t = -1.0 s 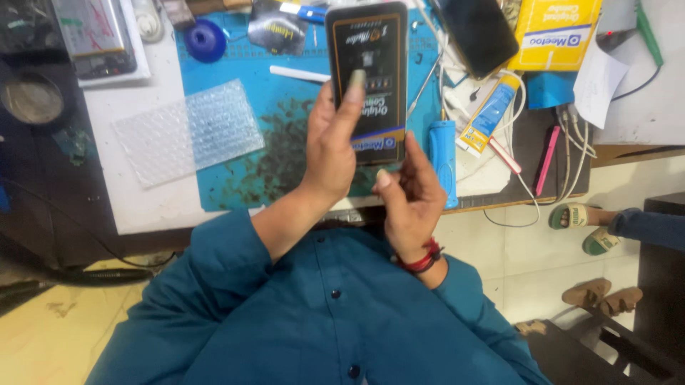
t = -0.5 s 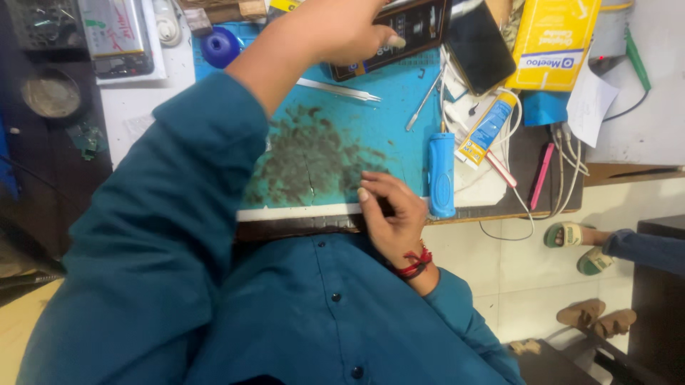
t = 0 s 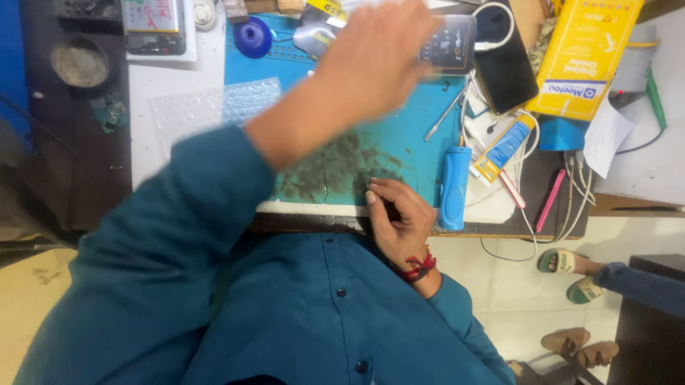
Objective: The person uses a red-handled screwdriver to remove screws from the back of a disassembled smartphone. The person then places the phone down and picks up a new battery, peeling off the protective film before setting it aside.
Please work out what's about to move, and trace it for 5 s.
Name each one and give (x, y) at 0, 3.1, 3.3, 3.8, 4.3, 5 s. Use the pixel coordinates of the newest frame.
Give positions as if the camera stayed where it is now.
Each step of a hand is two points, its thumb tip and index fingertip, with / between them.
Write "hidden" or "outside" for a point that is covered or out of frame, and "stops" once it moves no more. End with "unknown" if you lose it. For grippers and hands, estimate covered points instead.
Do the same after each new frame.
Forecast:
dark grey phone back cover: hidden (522, 43) (388, 173) (335, 166) (330, 158) (327, 145)
blue-handled rotary tool with metal shaft: (455, 183) (455, 183) (455, 183) (460, 178) (435, 224) (361, 210)
left hand: (446, 69)/(457, 4) outside (404, 108)/(440, 166) (296, 112)/(374, 130) (286, 109)/(363, 115) (278, 104)/(350, 91)
right hand: (372, 192)/(373, 188) outside (440, 144)/(438, 113) (441, 186)/(478, 166) (434, 228)/(428, 206) (351, 224)/(373, 198)

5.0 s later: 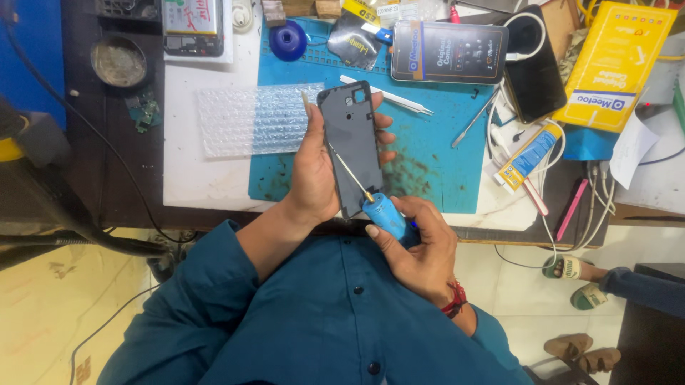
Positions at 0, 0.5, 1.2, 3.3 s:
dark grey phone back cover: (352, 149) (355, 154) (359, 163) (309, 145)
blue-handled rotary tool with metal shaft: (384, 214) (385, 217) (391, 223) (439, 188)
left hand: (306, 106)/(377, 95) (312, 105)/(386, 100) (327, 107)/(402, 120) (328, 123)/(294, 74)
right hand: (372, 228)/(394, 202) (372, 230)/(395, 204) (382, 236)/(403, 211) (460, 69)/(464, 8)

